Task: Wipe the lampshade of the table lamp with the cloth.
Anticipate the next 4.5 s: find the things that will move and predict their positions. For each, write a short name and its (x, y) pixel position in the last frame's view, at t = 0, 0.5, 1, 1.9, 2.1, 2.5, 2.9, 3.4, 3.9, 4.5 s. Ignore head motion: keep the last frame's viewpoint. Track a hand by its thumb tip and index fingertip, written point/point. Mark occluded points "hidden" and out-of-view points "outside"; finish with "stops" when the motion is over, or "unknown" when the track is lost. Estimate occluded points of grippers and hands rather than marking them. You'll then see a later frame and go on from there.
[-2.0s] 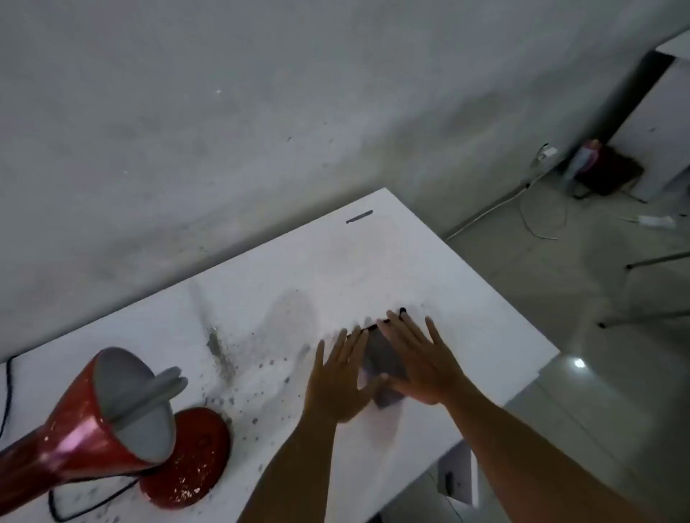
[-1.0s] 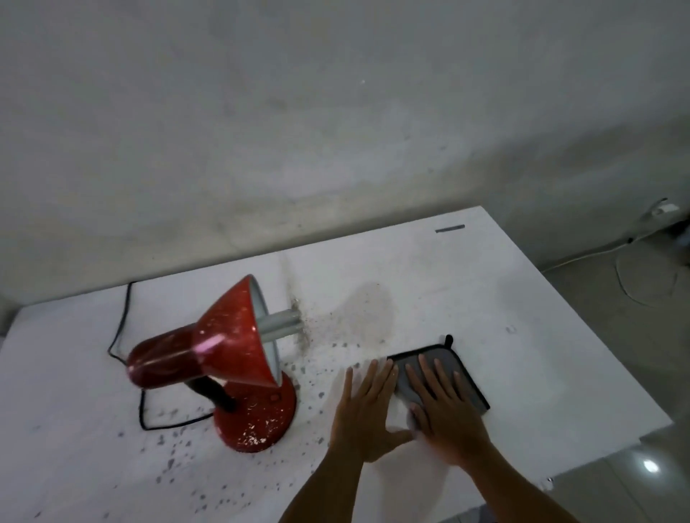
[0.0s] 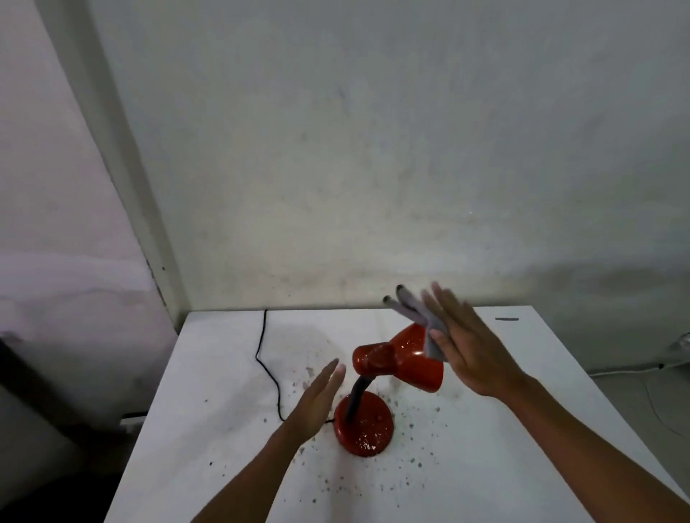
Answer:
gray cloth with black trim: (423, 320) (404, 347) (404, 349) (411, 352) (415, 353) (437, 359) (432, 356) (427, 363) (421, 359) (420, 364)
left hand: (346, 365)/(342, 358) (364, 349)/(369, 358) (364, 352)/(371, 358) (376, 350)/(380, 360) (374, 350)/(381, 362) (382, 350)/(386, 363) (379, 354)/(387, 361) (380, 351)/(387, 366) (376, 348)/(386, 364) (390, 345)/(390, 352)
right hand: (433, 328)/(427, 289) (385, 357)/(374, 332) (380, 368)/(376, 329) (373, 366)/(379, 333) (380, 370)/(384, 338) (405, 371)/(411, 339) (396, 361)/(400, 342) (406, 384)/(407, 339) (411, 362)/(407, 335) (409, 368)/(407, 346)

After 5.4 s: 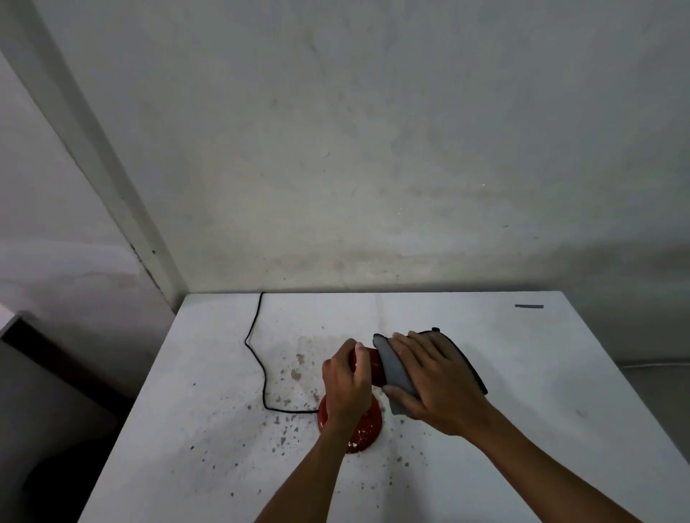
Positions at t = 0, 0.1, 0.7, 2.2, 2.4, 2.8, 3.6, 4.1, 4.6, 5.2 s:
gray cloth with black trim: (415, 369) (425, 371) (426, 330) (392, 380) (407, 385) (400, 389) (400, 386) (411, 374) (395, 383) (416, 409)
red gooseneck table lamp: (373, 375) (376, 375) (385, 376) (373, 392) (381, 392) (372, 393) (377, 390) (381, 388) (376, 391) (371, 388)
right hand: (384, 384)/(392, 341) (398, 384)/(404, 339) (430, 316)/(413, 310) (377, 368)/(376, 365) (386, 359)/(382, 377) (380, 397)/(382, 366) (390, 386)/(385, 367) (379, 345)/(377, 377) (381, 381)/(374, 363) (374, 431)/(402, 381)

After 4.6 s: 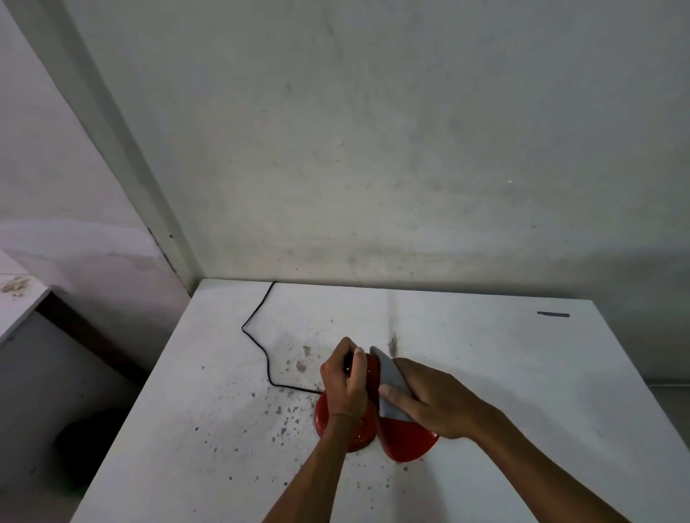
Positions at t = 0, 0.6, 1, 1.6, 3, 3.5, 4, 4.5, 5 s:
gray cloth with black trim: (395, 388) (415, 417) (393, 401) (392, 403) (406, 418) (403, 429) (407, 421) (404, 424) (389, 439)
left hand: (357, 347)/(359, 365) (360, 349)/(361, 366) (365, 353)/(363, 368) (366, 353)/(363, 366) (391, 390)/(381, 387) (374, 399)/(379, 384) (383, 394)/(384, 385) (369, 403)/(382, 388) (351, 399)/(363, 380)
right hand: (378, 386)/(376, 365) (370, 436)/(403, 386) (358, 407)/(395, 367) (353, 404)/(391, 361) (383, 366)/(369, 380) (373, 362)/(368, 369) (371, 363)/(363, 373) (370, 365)/(366, 368) (371, 363)/(365, 366)

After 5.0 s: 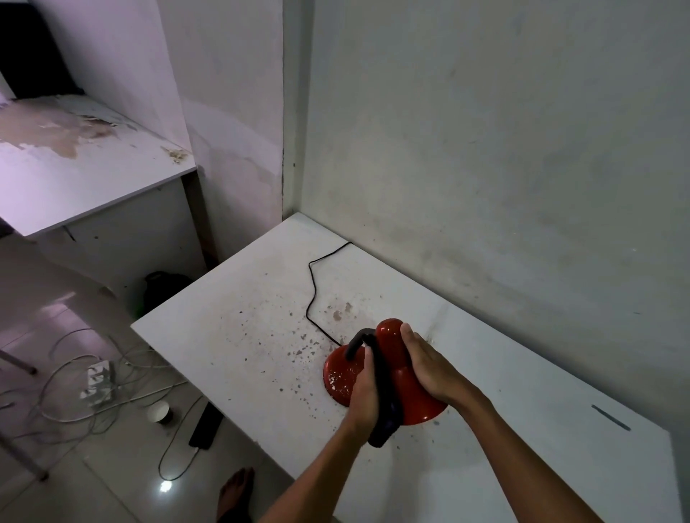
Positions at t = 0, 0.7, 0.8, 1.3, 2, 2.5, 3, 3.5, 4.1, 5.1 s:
gray cloth with black trim: (384, 394) (404, 383) (395, 389) (400, 380) (397, 339) (407, 342) (416, 338) (426, 346) (455, 366) (425, 349)
red gooseneck table lamp: (390, 358) (386, 353) (389, 353) (384, 347) (389, 351) (419, 352) (408, 349) (400, 356) (401, 338) (401, 338)
left hand: (371, 342)/(386, 339) (386, 350)/(402, 355) (376, 346)/(398, 344) (374, 344)/(397, 349) (406, 310)/(382, 297) (411, 311)/(415, 314) (422, 312)/(426, 310) (415, 301)/(423, 332) (405, 303)/(409, 344) (403, 316)/(413, 339)
right hand: (403, 322)/(393, 331) (401, 318)/(392, 332) (403, 321)/(394, 329) (399, 316)/(388, 331) (413, 327)/(399, 333) (435, 318)/(421, 333) (434, 312)/(423, 321) (479, 324)/(464, 324) (491, 332)/(496, 342) (437, 308)/(431, 311)

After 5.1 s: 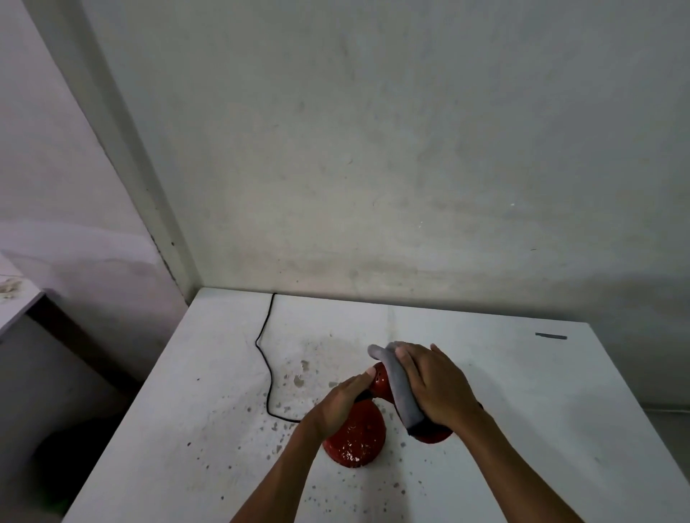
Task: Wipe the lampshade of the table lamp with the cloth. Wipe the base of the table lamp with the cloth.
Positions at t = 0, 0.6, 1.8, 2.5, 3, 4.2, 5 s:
gray cloth with black trim: (406, 390) (406, 390) (407, 396) (410, 393) (407, 389) (460, 406) (405, 501)
left hand: (371, 367)/(389, 383) (374, 365)/(390, 381) (375, 369)/(389, 389) (378, 370)/(389, 389) (379, 367)/(393, 386) (373, 373)/(388, 397) (327, 412)/(336, 414)
right hand: (400, 348)/(391, 344) (396, 356)/(393, 363) (391, 398)/(403, 359) (385, 411)/(403, 359) (382, 400)/(389, 351) (449, 394)/(448, 366) (400, 484)/(406, 494)

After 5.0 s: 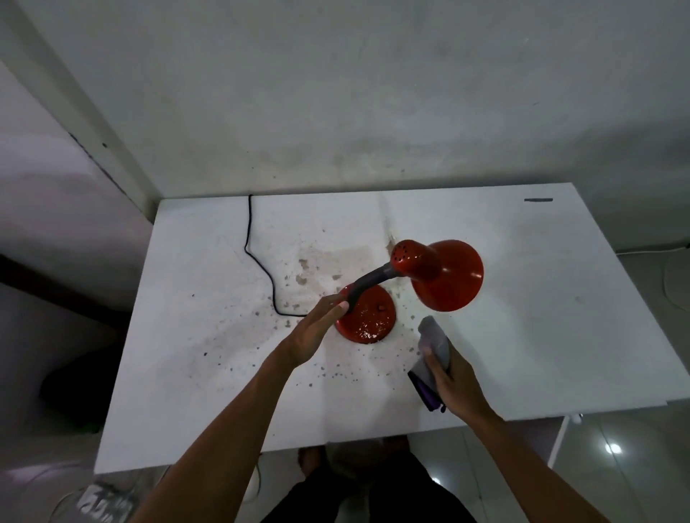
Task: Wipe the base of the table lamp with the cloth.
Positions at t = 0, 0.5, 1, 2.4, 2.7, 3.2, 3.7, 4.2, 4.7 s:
gray cloth with black trim: (430, 361) (383, 325) (380, 334) (374, 326) (380, 341) (374, 310) (377, 256) (377, 317) (382, 339)
left hand: (349, 301)/(354, 302) (348, 304)/(340, 293) (349, 326)/(338, 297) (347, 332)/(339, 303) (346, 332)/(339, 304) stops
right hand: (428, 348)/(427, 356) (370, 324)/(374, 293) (359, 334)/(367, 297) (349, 323)/(359, 288) (349, 342)/(364, 306) (351, 301)/(341, 283) (375, 237)/(365, 243) (362, 316)/(359, 287) (362, 342)/(366, 305)

